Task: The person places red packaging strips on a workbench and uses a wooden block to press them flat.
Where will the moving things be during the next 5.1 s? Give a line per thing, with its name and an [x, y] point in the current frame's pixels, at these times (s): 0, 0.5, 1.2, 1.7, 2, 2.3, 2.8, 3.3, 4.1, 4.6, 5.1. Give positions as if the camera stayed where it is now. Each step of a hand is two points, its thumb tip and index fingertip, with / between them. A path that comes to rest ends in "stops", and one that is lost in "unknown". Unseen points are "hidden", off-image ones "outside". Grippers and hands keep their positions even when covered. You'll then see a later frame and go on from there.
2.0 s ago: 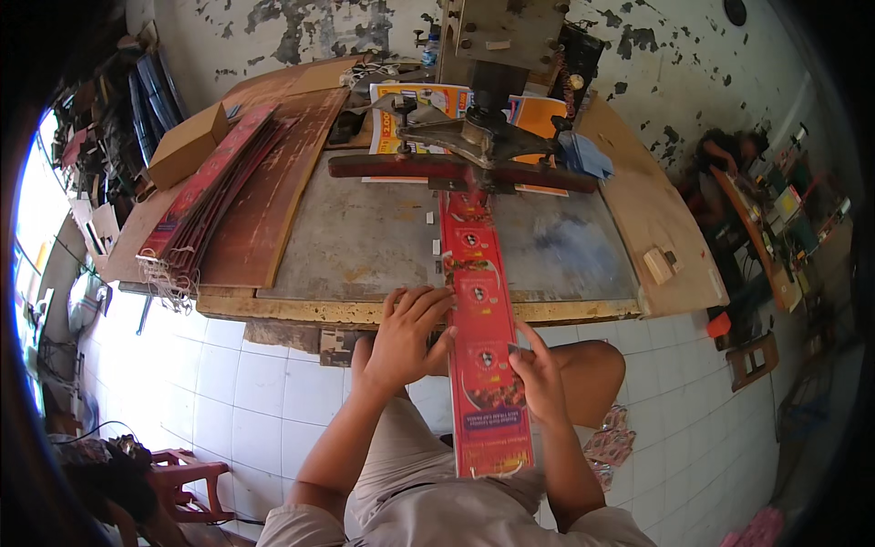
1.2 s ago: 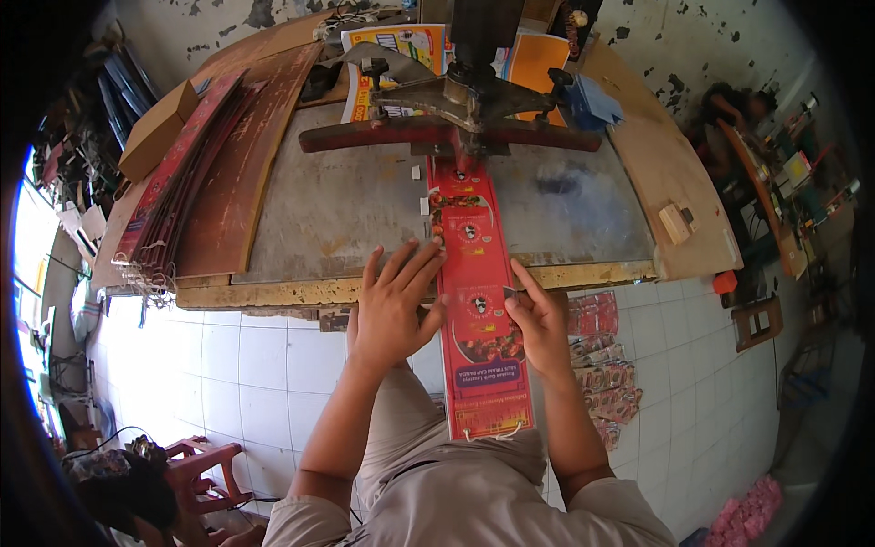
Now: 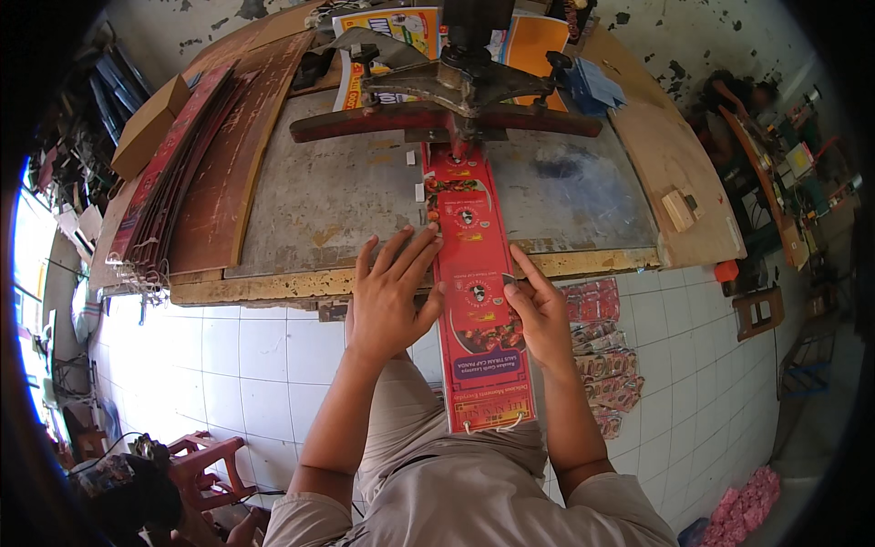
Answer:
red printed packaging strip: [476, 280] [476, 280] [477, 277] [475, 281] [462, 295] stops
wooden block: [680, 209] [680, 209] [676, 207] [549, 230] [498, 258] stops
right hand: [506, 286]/[513, 246] [506, 285]/[514, 246] [676, 207]/[684, 190] [551, 292]/[551, 259] [557, 232]/[563, 204] [599, 198]/[599, 186] [544, 211]/[535, 194] [522, 237]/[506, 227] [505, 255]/[487, 206] stops

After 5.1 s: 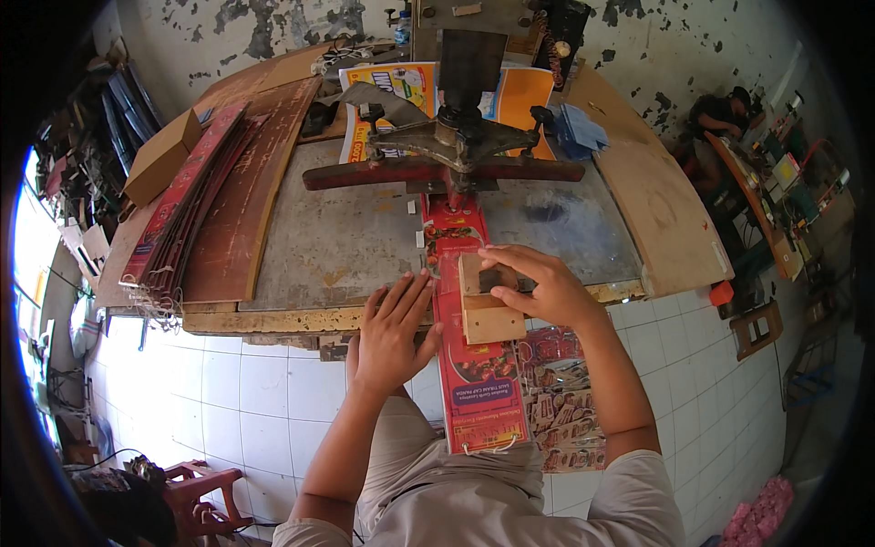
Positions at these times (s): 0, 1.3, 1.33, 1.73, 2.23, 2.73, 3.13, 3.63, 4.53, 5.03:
red printed packaging strip: [455, 331] [455, 331] [455, 331] [473, 314] stops
wooden block: [489, 297] [477, 295] [476, 294] [460, 227] [456, 220] stops
left hand: [434, 326]/[429, 282] [437, 322]/[434, 283] [437, 322]/[434, 283] [438, 324]/[437, 283] [436, 327]/[435, 284] [439, 327]/[436, 286] [440, 327]/[436, 285] [414, 259]/[419, 231] [411, 242]/[422, 218] [400, 254]/[406, 226]
right hand: [495, 293]/[480, 249] [495, 349]/[486, 314] [493, 347]/[484, 312] [467, 265]/[463, 238] [460, 252]/[456, 225] stops

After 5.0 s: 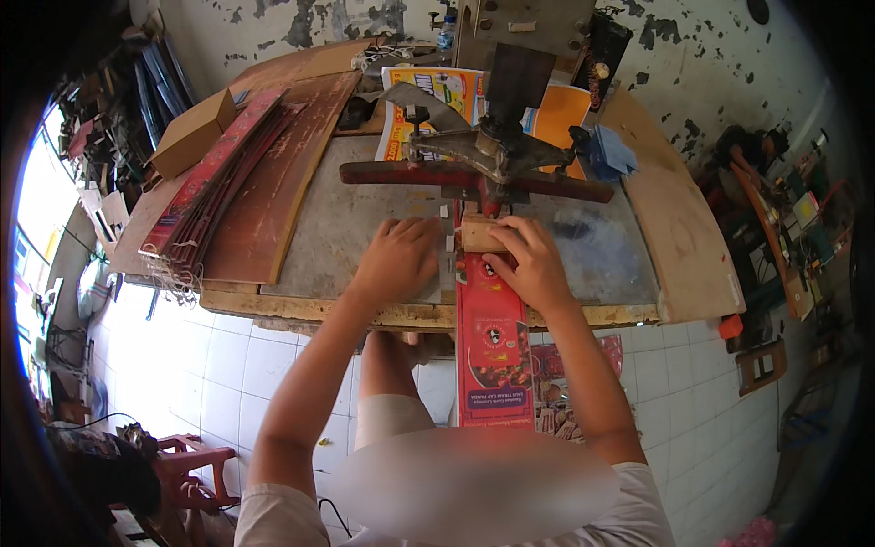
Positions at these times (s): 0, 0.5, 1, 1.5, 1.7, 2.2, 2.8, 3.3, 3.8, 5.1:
red printed packaging strip: [492, 323] [492, 323] [492, 323] [492, 323] [492, 323] [492, 323] [492, 323] [492, 323] [490, 313] [487, 291]
wooden block: [483, 232] [525, 300] [686, 273] stops
left hand: [427, 256]/[435, 228] [409, 325]/[403, 294] [413, 334]/[401, 303] [410, 337]/[395, 308] [408, 335]/[396, 308] [409, 335]/[398, 309] [410, 335]/[399, 309] [423, 340]/[415, 311] [462, 356]/[460, 322] [455, 312]/[459, 269]
right hand: [487, 258]/[492, 232] [534, 343]/[540, 315] [678, 282]/[688, 272] [561, 333]/[575, 306] [562, 334]/[574, 308] [563, 335]/[574, 309] [563, 335]/[576, 310] [531, 358]/[536, 324] [506, 362]/[516, 318] [498, 293]/[508, 254]

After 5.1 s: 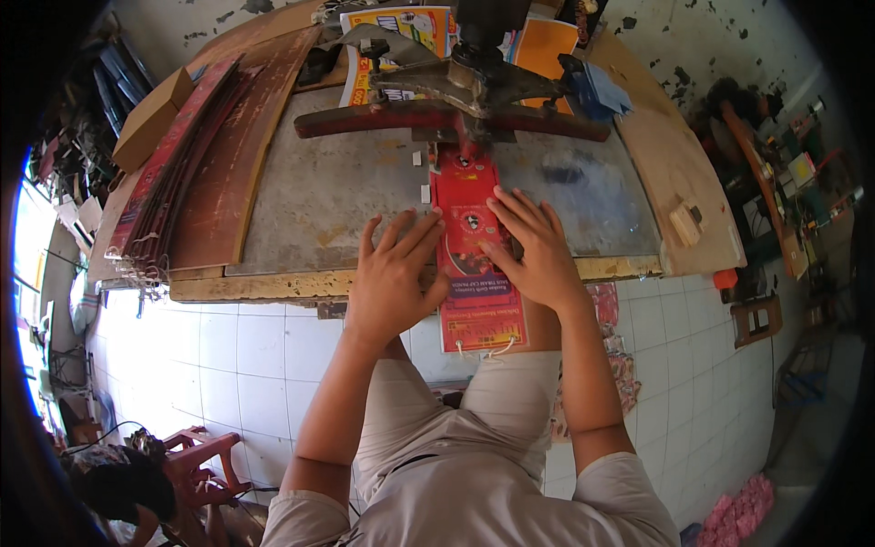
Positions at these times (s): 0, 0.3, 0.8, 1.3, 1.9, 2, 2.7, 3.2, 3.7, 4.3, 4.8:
wooden block: [686, 223] [686, 223] [686, 223] [686, 223] [686, 223] [686, 223] [686, 219] [497, 256] stops
left hand: [439, 271]/[440, 222] [439, 268]/[440, 220] [438, 268]/[439, 221] [440, 269]/[439, 222] [437, 269]/[439, 223] [438, 269]/[440, 222] [439, 283]/[446, 243] stops

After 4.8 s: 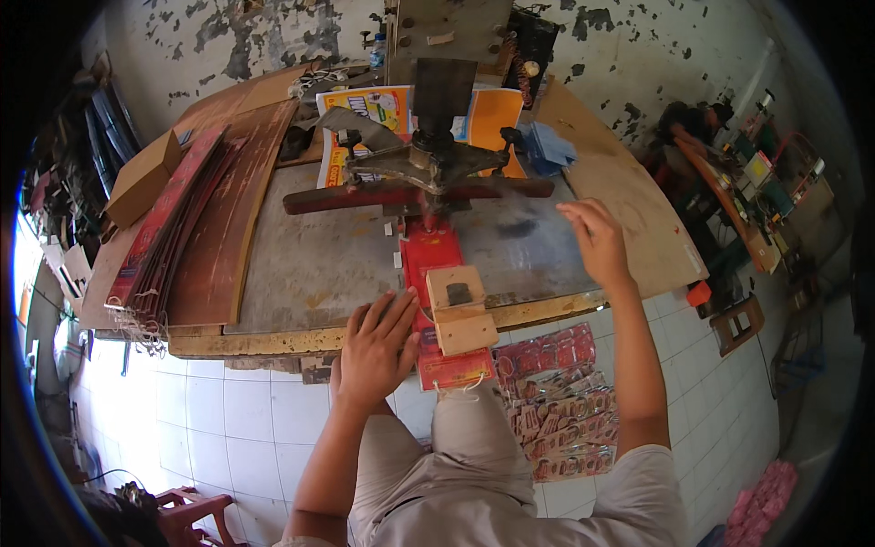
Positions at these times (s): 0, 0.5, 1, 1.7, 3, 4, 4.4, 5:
left hand: [411, 336]/[414, 302] [430, 309]/[404, 253] [379, 260]/[395, 261] [282, 267]/[286, 252] [440, 318]/[445, 287] [425, 316]/[427, 291] [432, 311]/[437, 284] [432, 314]/[434, 301]
right hand: [570, 218]/[562, 210] [550, 255]/[541, 251] [593, 242]/[592, 235] [493, 274]/[476, 273] [494, 297]/[488, 281] [492, 294]/[482, 281] [491, 294]/[477, 274] [487, 310]/[480, 289]

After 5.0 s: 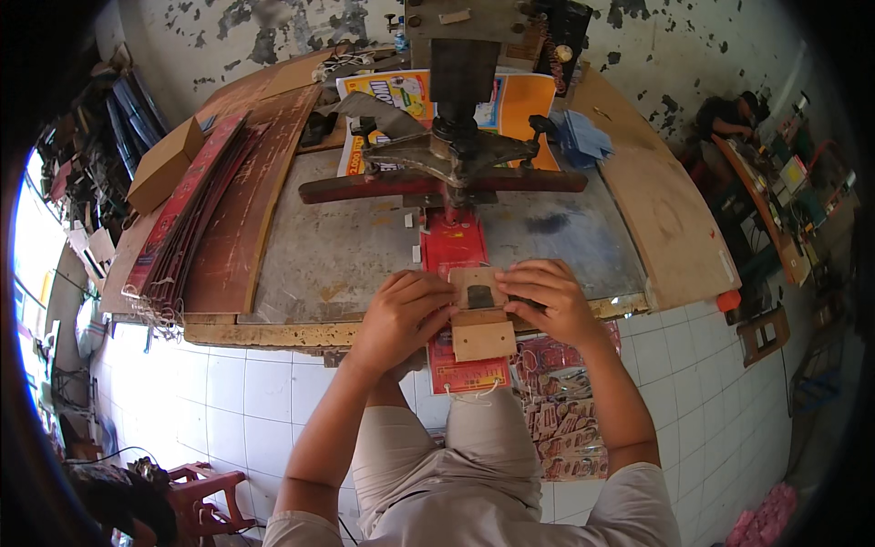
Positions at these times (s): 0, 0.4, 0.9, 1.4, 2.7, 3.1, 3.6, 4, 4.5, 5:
red printed packaging strip: [457, 263] [457, 263] [457, 263] [457, 263] [461, 303] stops
wooden block: [480, 313] [479, 313] [481, 312] [482, 309] [452, 230] [452, 233] [450, 239] [450, 240] [450, 239] [561, 283]
left hand: [448, 312]/[451, 300] [448, 312]/[449, 303] [448, 311]/[449, 298] [421, 330]/[414, 300] [436, 332]/[435, 292] [435, 336]/[435, 294] [437, 340]/[436, 297] [437, 340]/[437, 296] [432, 337]/[435, 295] [408, 356]/[401, 323]
right hand: [507, 311]/[501, 288] [504, 310]/[500, 292] [507, 312]/[505, 286] [492, 360]/[493, 333] [458, 269]/[457, 246] [458, 267]/[457, 243] [459, 265]/[459, 241] [460, 265]/[460, 242] [460, 265]/[459, 243] [573, 324]/[576, 304]

